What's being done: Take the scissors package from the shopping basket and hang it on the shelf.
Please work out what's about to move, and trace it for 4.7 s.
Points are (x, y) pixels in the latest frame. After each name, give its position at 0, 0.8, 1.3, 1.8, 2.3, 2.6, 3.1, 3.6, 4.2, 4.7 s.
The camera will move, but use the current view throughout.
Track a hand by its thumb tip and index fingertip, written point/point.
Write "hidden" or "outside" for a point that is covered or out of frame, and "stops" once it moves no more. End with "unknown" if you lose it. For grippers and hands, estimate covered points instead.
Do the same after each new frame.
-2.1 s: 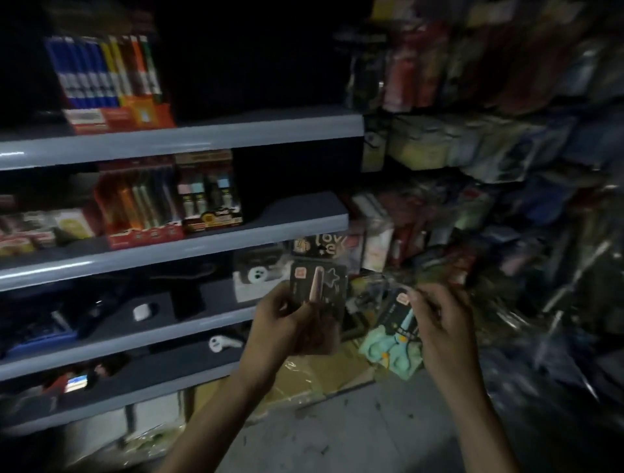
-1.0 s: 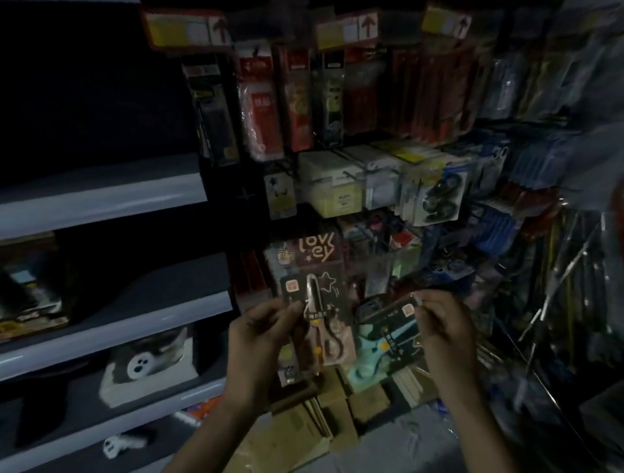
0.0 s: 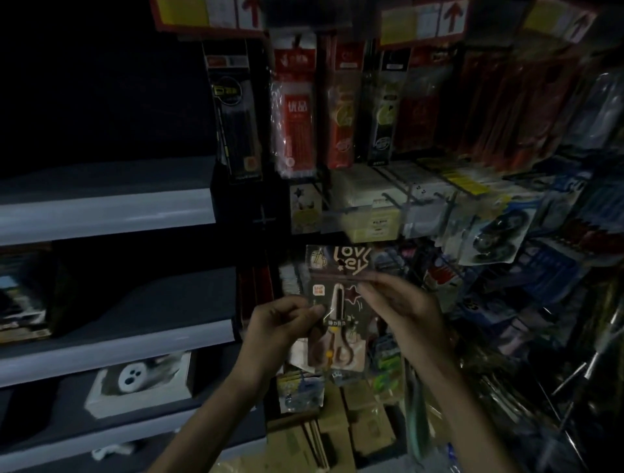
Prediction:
pink scissors package: (337, 310) (379, 297) (360, 275) (340, 254) (342, 253) (339, 256) (338, 254) (336, 251) (343, 250) (342, 248)
mint green scissors package: (414, 405) (408, 361) (381, 333) (352, 301) (364, 313) (354, 311) (350, 302) (349, 299) (372, 310) (392, 353)
clear plastic price tag holder: (341, 220) (350, 222) (352, 203) (353, 200) (353, 199) (350, 199) (349, 198) (345, 198) (346, 219) (346, 219)
left hand: (319, 310)/(318, 328) (323, 236)/(322, 230) (320, 238)/(329, 208) (319, 238)/(330, 202) (317, 238)/(331, 204) (314, 241)/(331, 205) (319, 243)/(331, 209) (316, 248)/(332, 214) (319, 267)/(308, 259) (322, 281)/(318, 276)
right hand: (365, 289)/(358, 280) (385, 268)/(385, 264) (367, 241)/(365, 243) (344, 221)/(344, 223) (352, 231)/(349, 230) (342, 228)/(344, 231) (346, 217)/(345, 222) (341, 218)/(343, 227) (352, 221)/(366, 253) (349, 275)/(350, 279)

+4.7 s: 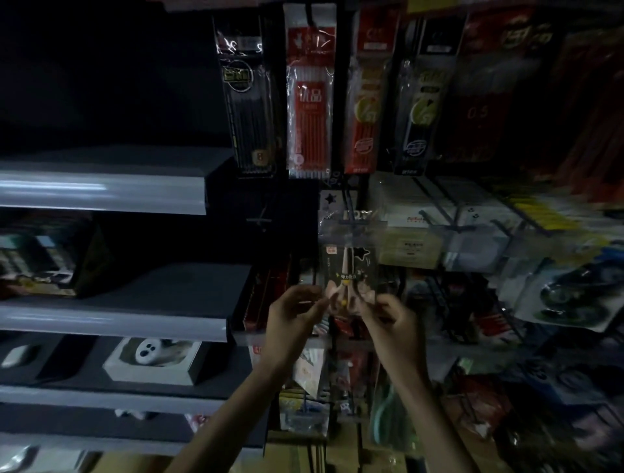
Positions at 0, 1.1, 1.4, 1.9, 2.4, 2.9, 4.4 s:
pink scissors package: (348, 268) (340, 240) (338, 233) (341, 212) stops
mint green scissors package: (390, 410) (352, 342) (349, 339) (358, 361) (356, 375) (359, 350) (397, 346)
left hand: (326, 301)/(324, 294) (318, 274)/(320, 262) (317, 277)/(319, 262) (325, 278)/(330, 268) (357, 353)/(365, 347) (328, 355)/(335, 361) (330, 256)/(325, 240)
right hand: (359, 300)/(359, 306) (355, 254)/(358, 252) (351, 258)/(354, 264) (356, 262)/(356, 281) (373, 273)/(372, 307) (403, 302)/(387, 306) (411, 313)/(412, 311)

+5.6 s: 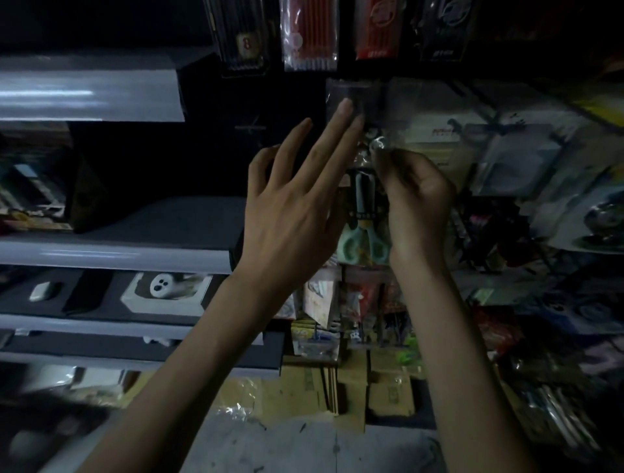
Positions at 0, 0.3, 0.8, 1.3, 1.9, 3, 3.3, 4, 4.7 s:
mint green scissors package: (364, 210) (361, 204) (364, 201) (355, 203) (359, 198) (355, 163) (353, 149) (348, 122) (348, 122)
clear plastic price tag holder: (365, 100) (368, 103) (368, 100) (366, 142) stops
left hand: (336, 187)/(345, 120) (336, 189)/(343, 121) (337, 195)/(348, 126) (313, 216)/(312, 183) (335, 230)/(332, 224) (330, 198)/(332, 191) (328, 189)/(330, 180) (331, 197)/(334, 181) (311, 250)/(310, 229)
right hand: (380, 153)/(377, 157) (379, 145)/(373, 153) (374, 149)/(374, 153) (374, 162)/(383, 166) (375, 222)/(386, 213) (372, 191)/(382, 183) (367, 179)/(376, 168) (351, 198)/(365, 178) (338, 244)/(347, 214)

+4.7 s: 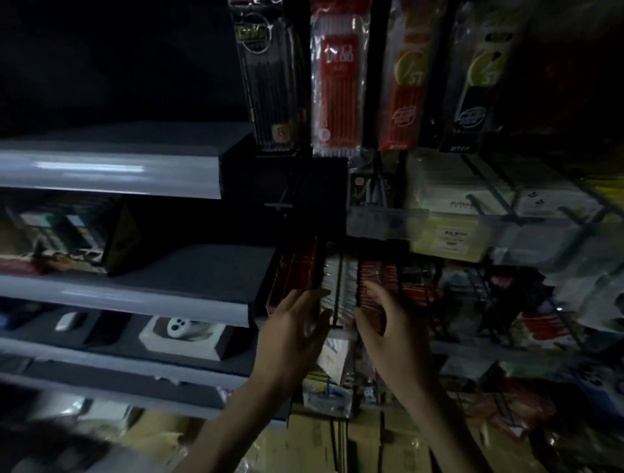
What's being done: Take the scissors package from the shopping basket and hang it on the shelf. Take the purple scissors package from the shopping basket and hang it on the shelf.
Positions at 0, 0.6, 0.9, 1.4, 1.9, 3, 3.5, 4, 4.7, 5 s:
left hand: (329, 313)/(329, 290) (158, 450)/(156, 417) outside outside unknown
right hand: (356, 309)/(367, 277) (199, 400)/(193, 380) outside outside outside outside outside unknown

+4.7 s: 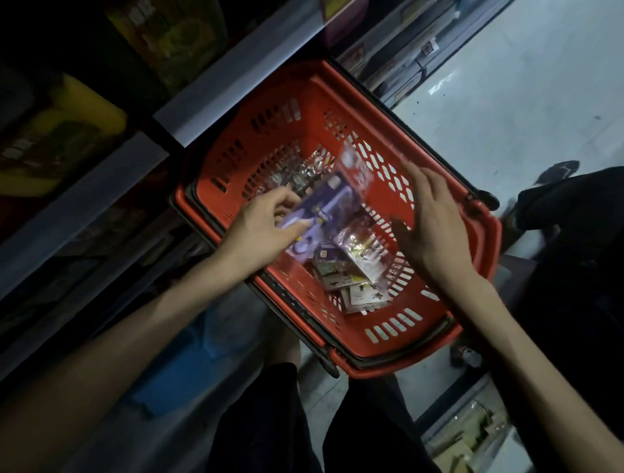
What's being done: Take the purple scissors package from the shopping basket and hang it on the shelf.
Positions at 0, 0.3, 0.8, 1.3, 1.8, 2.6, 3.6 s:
purple scissors package: (322, 208) (307, 191) (308, 189) (294, 179) (318, 179) (301, 192) hidden
purple scissors package: (331, 250) (331, 250) (338, 238) (367, 244) (333, 235) (363, 222) hidden
left hand: (306, 223)/(302, 213) (298, 210)/(289, 203) (294, 207)/(284, 199) (282, 206)/(301, 196) (307, 212)/(306, 220) (298, 196)/(308, 220) unknown
right hand: (385, 219)/(405, 167) (353, 237)/(359, 218) (352, 246)/(353, 233) (381, 240)/(393, 229) (371, 214)/(387, 183) (374, 196)/(402, 191) unknown

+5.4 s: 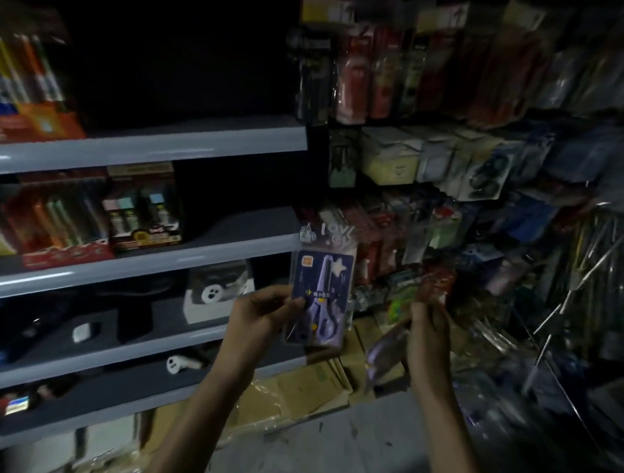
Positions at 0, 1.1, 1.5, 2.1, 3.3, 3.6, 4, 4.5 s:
purple scissors package: (322, 288) (383, 206) (391, 205) (398, 202) (378, 183) stops
purple scissors package: (388, 353) (414, 241) (418, 234) (416, 228) (393, 210) (391, 211) (390, 212) (400, 212)
clear plastic price tag holder: hidden (374, 164) (374, 164) (374, 164) (371, 141) (374, 139) (375, 140) (375, 157)
left hand: (299, 302)/(306, 297) (373, 213)/(373, 204) (372, 184)/(374, 188) (379, 166)/(373, 162) (371, 171)/(373, 148) (370, 172)/(372, 148) (373, 174)/(375, 148) (357, 196)/(354, 180)
right hand: (415, 298)/(410, 301) (397, 186)/(393, 189) (400, 182)/(396, 181) (404, 178)/(408, 174) (389, 156)/(384, 160) (385, 156)/(381, 160) (383, 157)/(380, 158) (384, 160)/(382, 166)

